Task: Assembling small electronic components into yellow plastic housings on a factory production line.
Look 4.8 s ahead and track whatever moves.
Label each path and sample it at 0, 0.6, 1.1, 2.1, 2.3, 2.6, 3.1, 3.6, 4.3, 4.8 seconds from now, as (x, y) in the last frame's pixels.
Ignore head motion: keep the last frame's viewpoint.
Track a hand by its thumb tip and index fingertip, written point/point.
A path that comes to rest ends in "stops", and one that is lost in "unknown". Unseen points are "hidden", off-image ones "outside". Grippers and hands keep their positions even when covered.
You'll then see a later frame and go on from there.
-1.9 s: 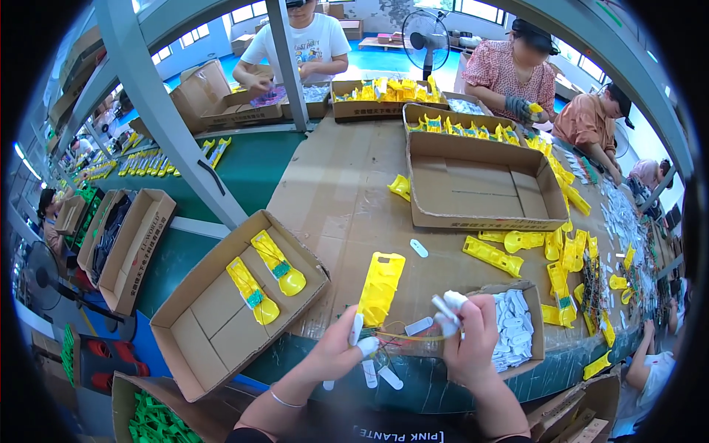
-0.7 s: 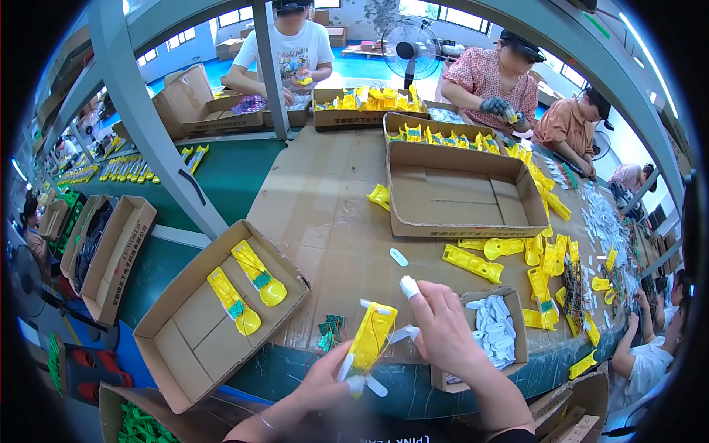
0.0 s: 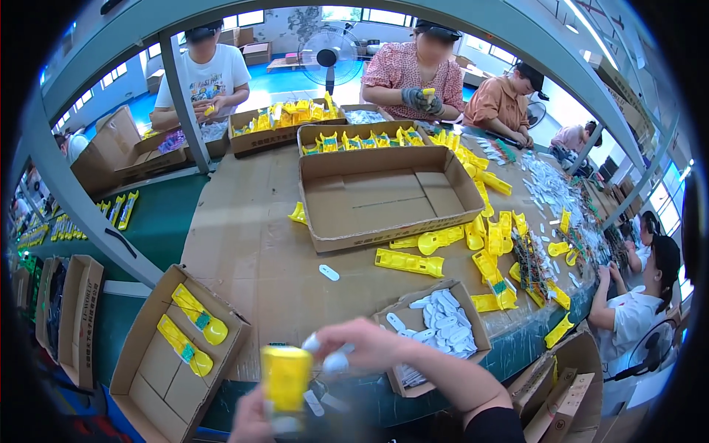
yellow plastic housing: (286, 382) (149, 374) (155, 380) stops
empty cardboard tray: (388, 199) (387, 195) (530, 164) (523, 197) stops
yellow plastic housing: (440, 239) (440, 239) (440, 239) (456, 196) (429, 276) (402, 406) (306, 340) (298, 350) (293, 359) (285, 357)
yellow plastic housing: (298, 214) (298, 214) (298, 214) (331, 300) stops
yellow plastic housing: hidden hidden (354, 210) (365, 270) stops
yellow plastic housing: hidden hidden (332, 202) (342, 263) stops
white plastic switch piece: hidden hidden hidden hidden hidden hidden hidden (353, 367) (315, 381) (304, 382)
left hand: (272, 404)/(270, 381) (172, 377)/(148, 358) (240, 363)/(230, 348) (337, 306)/(340, 270) (364, 325)/(359, 275) (359, 389)/(393, 373) (320, 380)/(280, 338) (324, 398)/(284, 347) (327, 400)/(278, 354) (319, 402)/(272, 352)
right hand: (330, 353)/(323, 334) (432, 227)/(427, 224) (548, 193)/(546, 185) (440, 214)/(446, 197) (424, 281)/(414, 280) (384, 389)/(371, 397) (413, 323)/(411, 316) (356, 368)/(350, 351) (317, 382)/(320, 376) (304, 382)/(310, 374)

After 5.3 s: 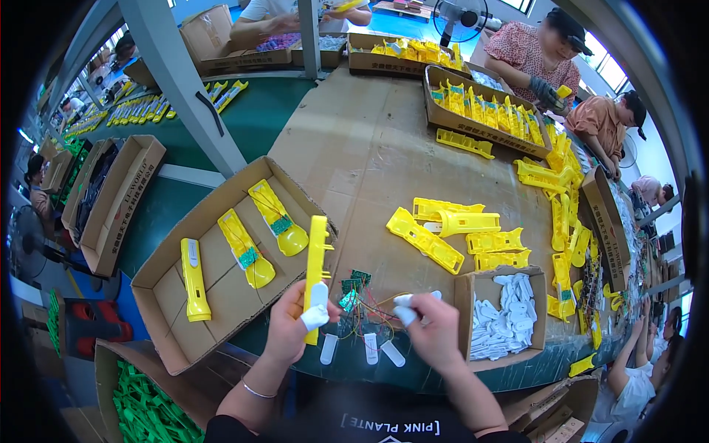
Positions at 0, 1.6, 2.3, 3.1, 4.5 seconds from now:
yellow plastic housing: (316, 277) (382, 279) (376, 273) (395, 288) (377, 280)
white plastic switch piece: (318, 297) (358, 305) (357, 305) hidden (352, 314)
left hand: (324, 305)/(324, 278) (345, 306)/(377, 293) (352, 312)/(376, 289) (388, 337)/(388, 309) (379, 328)/(382, 303)
right hand: (411, 305)/(412, 298) (387, 321)/(396, 309) (382, 334)/(386, 322) (395, 337)/(402, 320) (424, 323)/(435, 313)

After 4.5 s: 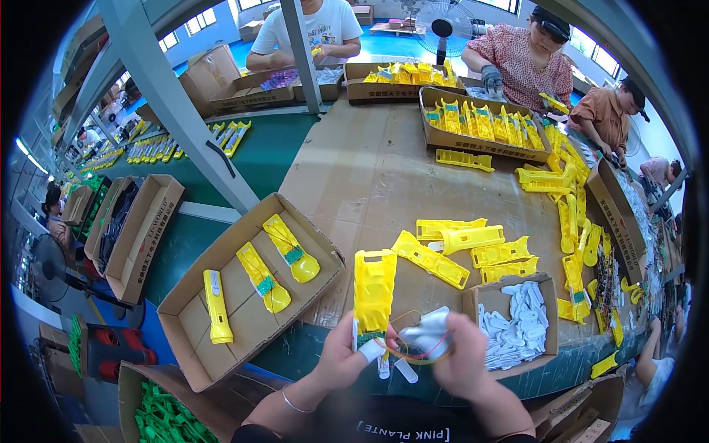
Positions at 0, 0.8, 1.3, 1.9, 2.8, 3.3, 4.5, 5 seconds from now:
yellow plastic housing: (374, 299) (393, 339) (381, 345) (241, 294) stops
yellow plastic housing: (431, 260) (431, 260) (431, 260) (413, 293) (381, 298) (383, 308) (338, 302) (333, 306)
green circuit board with wires: (371, 338) (379, 369) (366, 376) (309, 349) (240, 304) stops
green circuit board with wires: hidden (368, 320) (368, 320) (368, 320) (368, 320) (368, 320) (368, 320) (375, 334)
white plastic switch piece: (356, 332) (367, 360) (354, 371) hidden hidden hidden hidden hidden
white plastic switch piece: hidden hidden hidden hidden (481, 318) (466, 305) (347, 325) (340, 328)
left hand: (381, 344)/(383, 320) (386, 377)/(389, 330) (371, 388)/(379, 346) (343, 320)/(334, 281) (380, 349)/(363, 287) (380, 362)/(360, 297) (358, 346)/(346, 298) (349, 339)/(344, 306)
right hand: (422, 337)/(431, 326) (428, 316)/(427, 284) (399, 340)/(400, 309) (451, 303)/(449, 281) (482, 328)/(477, 324) (467, 298)/(454, 296) (403, 319)/(408, 299) (392, 327)/(391, 318)

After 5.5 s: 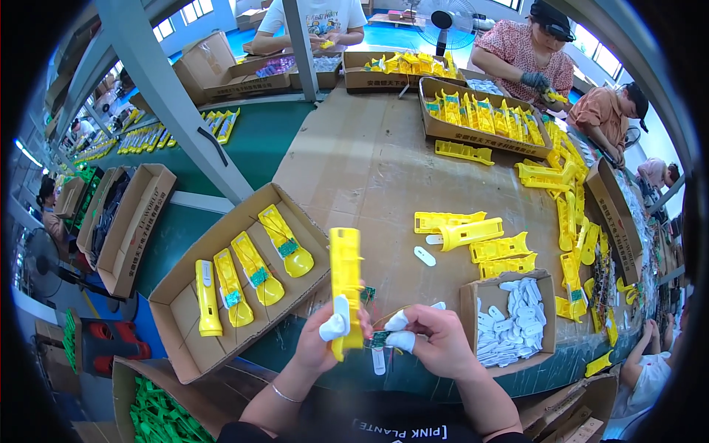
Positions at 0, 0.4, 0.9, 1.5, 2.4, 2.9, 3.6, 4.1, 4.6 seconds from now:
yellow plastic housing: (346, 290) (369, 298) (368, 294) (391, 298) (368, 276) (392, 305) (398, 330) (280, 243) (263, 254)
green circuit board with wires: (379, 339) (363, 334) (365, 333) (380, 343) (355, 310) (383, 338) (380, 363) (281, 266) (263, 259)
white plastic switch piece: (341, 311) (353, 322) (355, 323) (364, 332) (345, 310) (369, 342) (367, 356) hidden hidden
left hand: (343, 318)/(357, 296) (347, 319)/(375, 304) (350, 325)/(374, 302) (385, 347)/(388, 317) (350, 314)/(355, 279) (391, 354)/(386, 311) (386, 375)/(392, 332) (300, 271)/(282, 242) (431, 268)/(441, 239)
right hand: (391, 337)/(394, 326) (383, 332)/(384, 323) (381, 344)/(382, 338) (407, 350)/(416, 326) (423, 333)/(436, 322) (441, 299)/(445, 280) (428, 313)/(425, 286) (454, 243)/(448, 222) (490, 245)/(493, 235)

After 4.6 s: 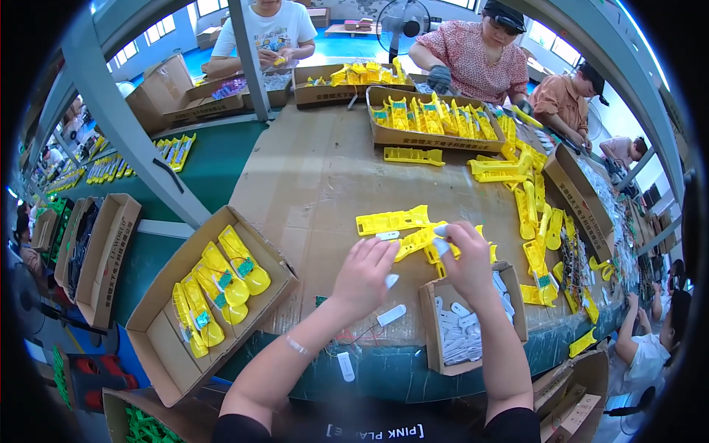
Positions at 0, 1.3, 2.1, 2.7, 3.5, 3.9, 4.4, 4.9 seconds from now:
yellow plastic housing: (421, 239) (362, 317) (327, 320) (329, 325) (273, 313) (290, 308) (327, 299) (328, 296)
green circuit board with wires: (322, 301) (322, 301) (322, 301) (322, 301) (317, 308) (343, 327) (327, 337) (327, 332)
white plastic switch piece: hidden hidden (349, 339) (342, 350) (296, 337) (321, 345) (315, 325) (316, 322)
left hand: (384, 274)/(390, 245) (355, 358)/(358, 343) (348, 361)/(325, 308) (352, 369)/(331, 317) (307, 346)/(288, 309) (333, 349)/(306, 300) (306, 322)/(334, 301) (303, 322)/(333, 305)
right hand: (440, 245)/(442, 234) (414, 259)/(448, 234) (353, 348)/(355, 334) (349, 356)/(352, 342) (336, 308)/(336, 301) (359, 326)/(361, 319) (345, 337)/(347, 328) (343, 341)/(341, 329)

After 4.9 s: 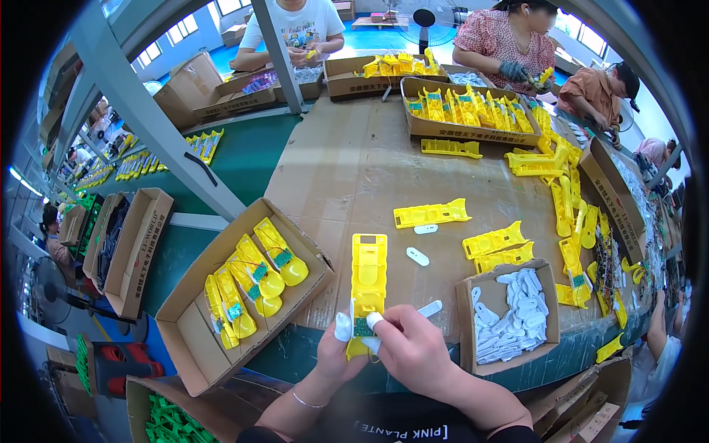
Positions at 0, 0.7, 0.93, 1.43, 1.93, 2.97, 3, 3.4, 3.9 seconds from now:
yellow plastic housing: (368, 290) (375, 293) (376, 296) (376, 295) (388, 291) (393, 301) (384, 297) (370, 279) (383, 295)
green circuit board with wires: (363, 327) (369, 334) (367, 336) (368, 335) (382, 331) (384, 337) (380, 333) (360, 314) (376, 336)
white plastic switch piece: (352, 316) (360, 321) (359, 323) (361, 323) (373, 326) (368, 327) (362, 324) (352, 317) (362, 331)
left hand: (339, 316)/(371, 299) (347, 326)/(377, 304) (350, 328)/(377, 305) (355, 329)/(377, 306) (385, 336)/(385, 307) (387, 343)/(388, 318) (384, 340)/(387, 314) (363, 322)/(354, 272) (393, 343)/(391, 311)
right hand: (379, 336)/(379, 324) (384, 348)/(385, 338) (384, 346)/(383, 336) (386, 345)/(385, 337) (395, 339)/(394, 331) (397, 349)/(402, 322) (397, 354)/(401, 320) (407, 383)/(415, 350) (436, 316)/(446, 300)

